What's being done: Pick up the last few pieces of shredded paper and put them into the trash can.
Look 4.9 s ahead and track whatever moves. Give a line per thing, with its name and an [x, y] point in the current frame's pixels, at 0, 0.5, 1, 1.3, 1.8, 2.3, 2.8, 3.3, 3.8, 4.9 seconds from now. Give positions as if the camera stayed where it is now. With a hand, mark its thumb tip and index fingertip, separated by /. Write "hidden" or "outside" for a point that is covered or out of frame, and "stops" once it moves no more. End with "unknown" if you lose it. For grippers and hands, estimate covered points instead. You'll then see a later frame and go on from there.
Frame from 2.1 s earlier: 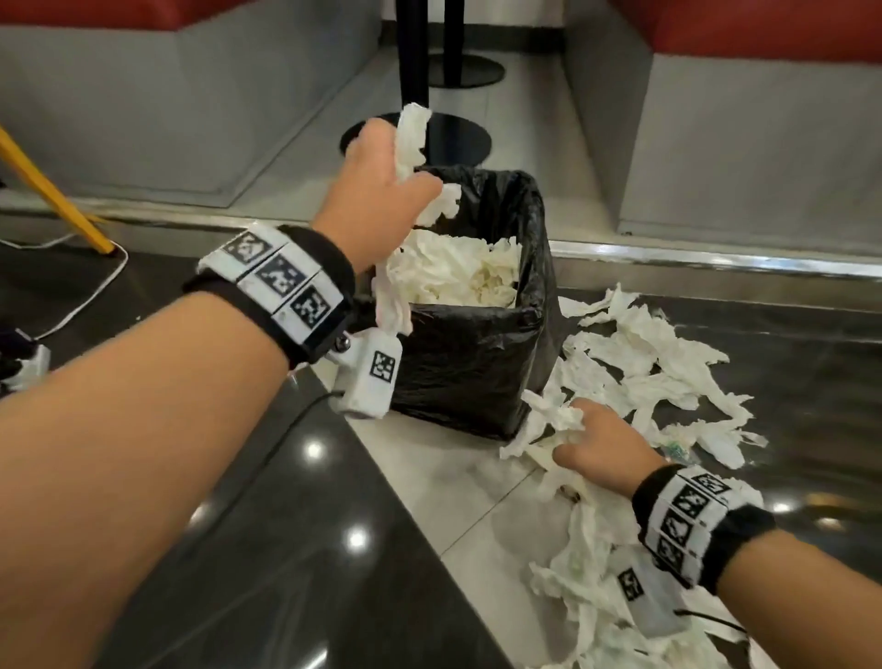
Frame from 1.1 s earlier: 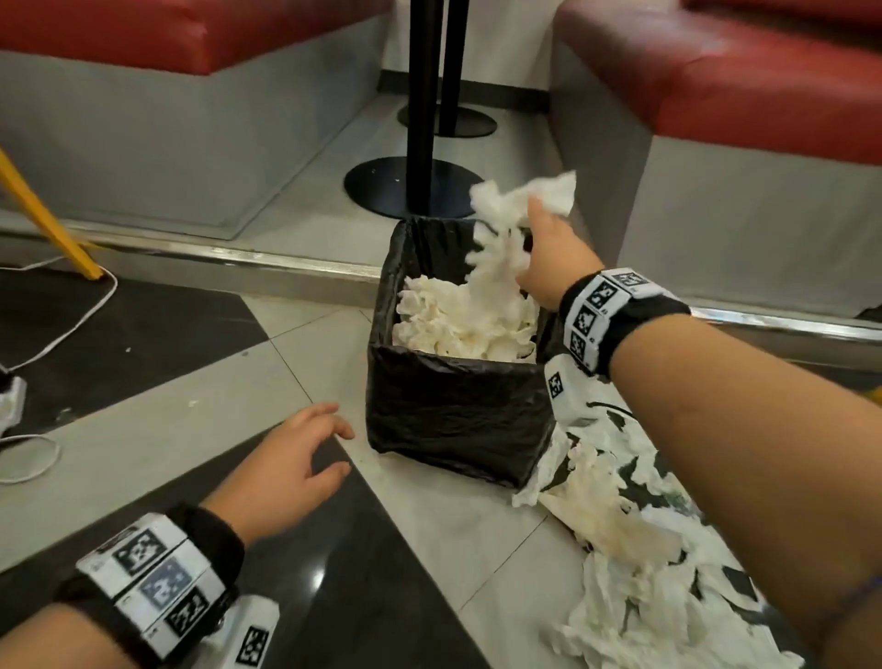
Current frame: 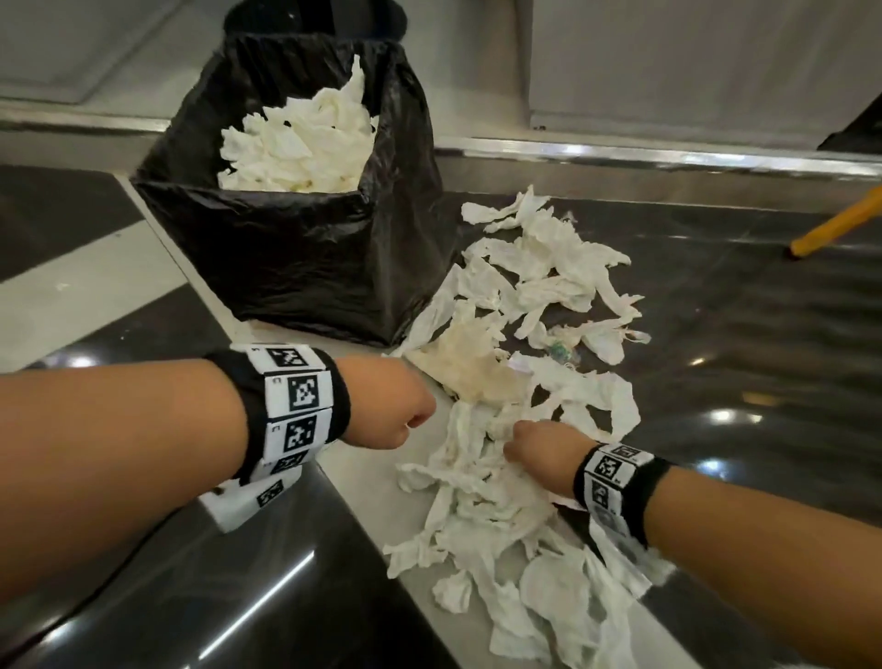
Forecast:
bunch of white shredded paper: [448, 490] [465, 516] [454, 489] [443, 559] [439, 538] [422, 502] [236, 188] outside hidden hidden
bunch of beige and white shredded paper: [471, 370] [471, 370] [492, 394] [499, 438] [501, 454] [452, 417] [467, 235] outside [296, 96] [296, 96]
bunch of white shredded paper: hidden hidden hidden hidden hidden hidden [492, 397] [492, 397] [492, 397] [495, 417]
left hand: [403, 426]/[407, 422] [452, 529]/[462, 513] [451, 487]/[451, 473] [441, 575]/[445, 544] [426, 552]/[437, 539] [409, 490]/[423, 481] [234, 199]/[239, 155] [251, 30]/outside [369, 431]/[395, 392] [326, 456]/[325, 461]
right hand: [531, 457]/[509, 452] [527, 492]/[514, 441] [521, 408]/[516, 389] [517, 455]/[523, 444] [549, 531]/[529, 527] [467, 445]/[442, 423] [431, 210]/[433, 172] outside [528, 395]/[495, 362] [507, 403]/[519, 372]

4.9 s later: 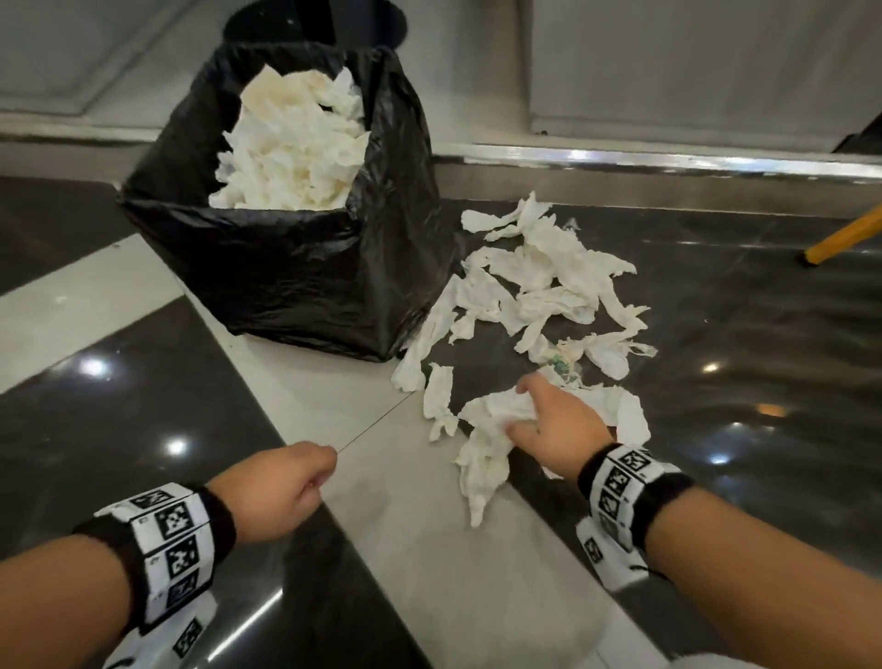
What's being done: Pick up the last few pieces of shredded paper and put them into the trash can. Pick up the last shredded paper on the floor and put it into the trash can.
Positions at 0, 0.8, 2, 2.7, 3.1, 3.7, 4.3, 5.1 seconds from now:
bunch of white shredded paper: [493, 435] [458, 35] [287, 161] [287, 161] [287, 161] hidden hidden hidden
bunch of white shredded paper: [430, 359] [430, 359] [406, 372] [437, 354] [432, 354] outside hidden hidden
bunch of green-stained shredded paper: [590, 353] [590, 353] [575, 378] [551, 346] [599, 373] [566, 136] [271, 101] [271, 101]
bunch of white paper scraps: hidden hidden hidden hidden hidden [434, 235] [434, 235] [444, 340]
left hand: [315, 480]/[312, 488] [297, 371]/[291, 374] [403, 373]/[407, 358] [422, 379]/[441, 355] [425, 379]/[436, 374] outside [398, 192]/[392, 175] [463, 365]/[461, 355]
right hand: [504, 425]/[517, 391] outside [589, 379]/[571, 371] [561, 349]/[543, 326] [594, 397]/[598, 379] [537, 114]/[547, 88] [348, 73]/outside [540, 333]/[538, 307]

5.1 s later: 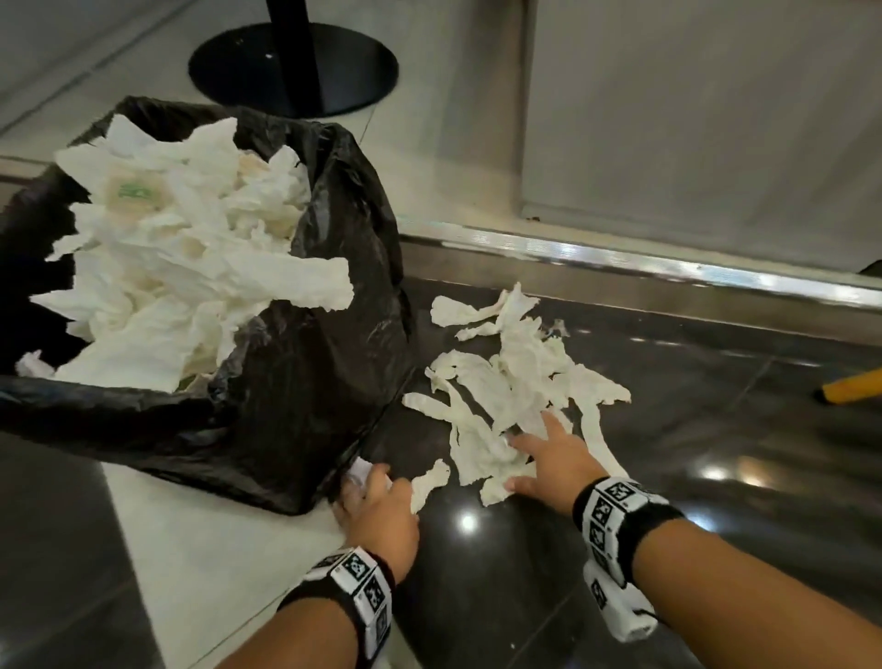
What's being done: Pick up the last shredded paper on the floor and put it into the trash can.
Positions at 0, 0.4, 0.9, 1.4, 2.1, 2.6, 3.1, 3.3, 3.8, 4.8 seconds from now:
bunch of white paper scraps: [386, 480] [402, 456] [453, 465] [442, 560] [422, 330] [210, 211] hidden hidden hidden hidden
bunch of white shredded paper: [531, 386] [529, 396] [552, 384] [546, 399] [547, 398] [575, 309] outside outside [213, 247] [213, 247]
white shredded paper strip: [471, 379] [471, 379] [471, 379] [471, 379] [471, 379] [471, 379] [471, 379] [471, 379] [471, 379] [472, 421]
bunch of white paper scraps: hidden hidden hidden hidden hidden [520, 408] [520, 408] [520, 408] [520, 408] [520, 381]
left hand: [406, 516]/[407, 496] [397, 476]/[410, 439] [447, 502]/[454, 492] [445, 567]/[435, 542] [421, 328]/[452, 312] [195, 246]/[228, 183] [232, 334]/[253, 288] [210, 237]/[242, 167] [40, 95]/[50, 43] [447, 428]/[452, 429]
right hand: [506, 485]/[508, 440] [521, 438]/[515, 406] [599, 401]/[580, 377] [567, 422]/[564, 423] [531, 365]/[543, 374] [578, 294]/[604, 302] outside outside [208, 65]/[253, 52] [530, 407]/[517, 407]

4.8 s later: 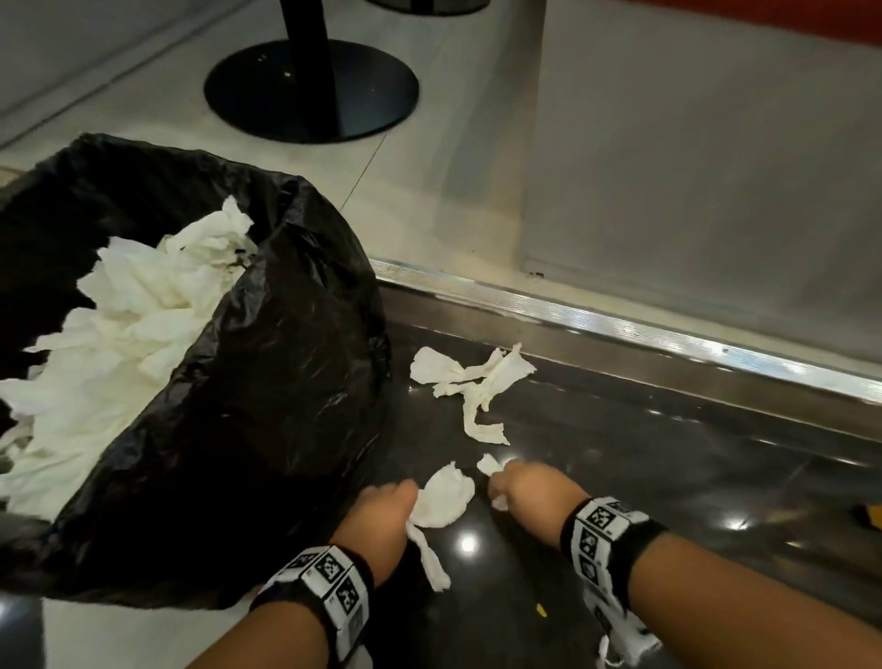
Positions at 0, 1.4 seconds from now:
white shredded paper strip: [434, 510] [97, 314]
bunch of white paper scraps: [493, 472] [12, 202]
left hand: [406, 514]/[412, 515] [6, 376]/[73, 274]
right hand: [504, 500]/[491, 493] [77, 251]/[107, 191]

